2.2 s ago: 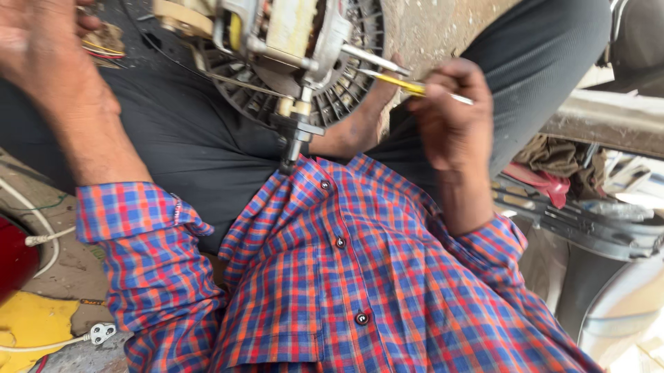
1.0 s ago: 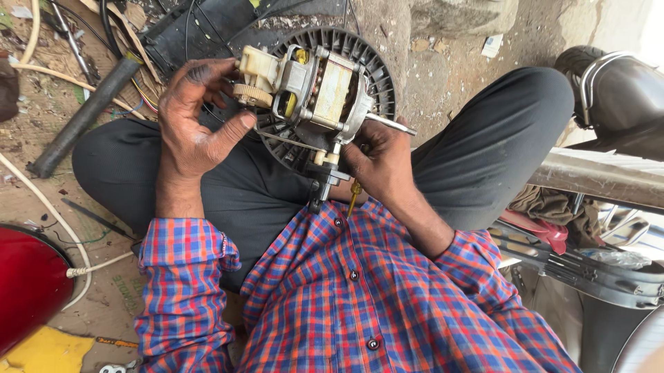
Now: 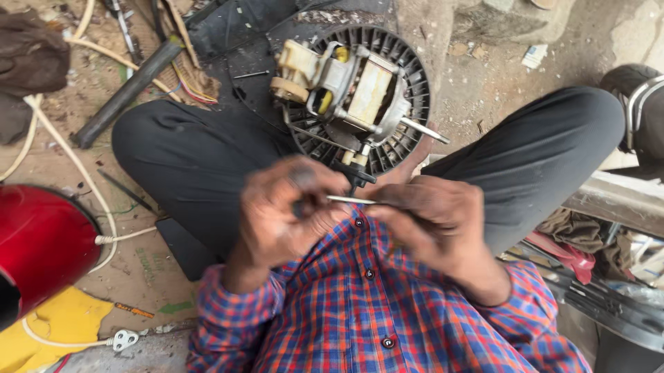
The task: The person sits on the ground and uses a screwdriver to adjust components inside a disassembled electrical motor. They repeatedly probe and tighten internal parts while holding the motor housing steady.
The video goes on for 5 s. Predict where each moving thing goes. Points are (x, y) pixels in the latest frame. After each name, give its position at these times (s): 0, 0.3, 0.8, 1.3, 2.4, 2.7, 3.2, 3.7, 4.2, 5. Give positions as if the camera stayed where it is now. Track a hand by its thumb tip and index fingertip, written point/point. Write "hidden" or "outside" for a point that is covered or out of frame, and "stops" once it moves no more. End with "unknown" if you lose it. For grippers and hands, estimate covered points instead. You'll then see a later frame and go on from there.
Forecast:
electric fan motor body with black bracket: (368, 95) (368, 95) (368, 95) (383, 103) (409, 91) (403, 95) (378, 112) (367, 105) (367, 102) (386, 84)
motor end cover with cream gearbox: (306, 70) (306, 70) (306, 70) (323, 77) (417, 103) (400, 95) (383, 102) (361, 95) (373, 88) (389, 95)
grey metal pipe: (129, 92) (129, 92) (129, 92) (129, 92) (129, 92) (129, 92) (129, 92) (129, 92) (129, 92) (113, 79)
long thin metal bolt: (351, 200) (243, 122) hidden hidden (250, 90) stops
left hand: (331, 200)/(325, 181) (247, 118)/(246, 120) (254, 53)/(247, 55) (336, 116)/(298, 37) (420, 107)/(438, 56) (389, 144)/(393, 92) (346, 165)/(344, 144) (376, 176)/(367, 139) (376, 208)/(382, 166) (128, 95)/(103, 88)
right hand: (384, 209)/(385, 199) (388, 185)/(391, 180) (411, 144)/(429, 110) (374, 155)/(410, 90) (401, 143)/(406, 105) (371, 201)/(419, 130) (392, 197)/(406, 150) (386, 193)/(397, 142) (402, 175)/(406, 145) (422, 118)/(428, 78)

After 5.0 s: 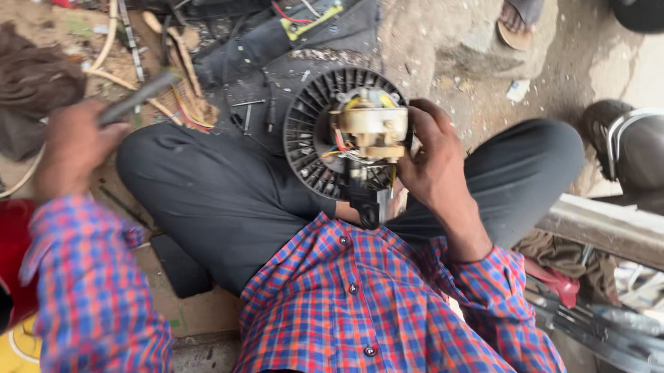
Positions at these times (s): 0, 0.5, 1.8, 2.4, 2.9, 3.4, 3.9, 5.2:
electric fan motor body with black bracket: (370, 116) (357, 123) (373, 127) (371, 137) (360, 160) (366, 126) stops
motor end cover with cream gearbox: (371, 126) (356, 125) (379, 118) (374, 127) (321, 137) (290, 127) (295, 134) (294, 137)
grey metal pipe: (122, 106) (365, 204) (261, 153) (45, 151) (108, 152) (114, 161) stops
left hand: (134, 120)/(112, 113) (323, 250)/(333, 211) (292, 198)/(258, 157) (106, 184)/(36, 161) (108, 174)/(80, 161) (297, 171)/(278, 111) (293, 182)/(279, 125) (289, 180)/(277, 120)
right hand: (402, 147)/(407, 112) (364, 169)/(385, 90) (362, 162)/(374, 86) (364, 172)/(382, 94) (358, 176)/(334, 104) (390, 151)/(389, 75) (374, 144)/(363, 112) (471, 138)/(443, 141)

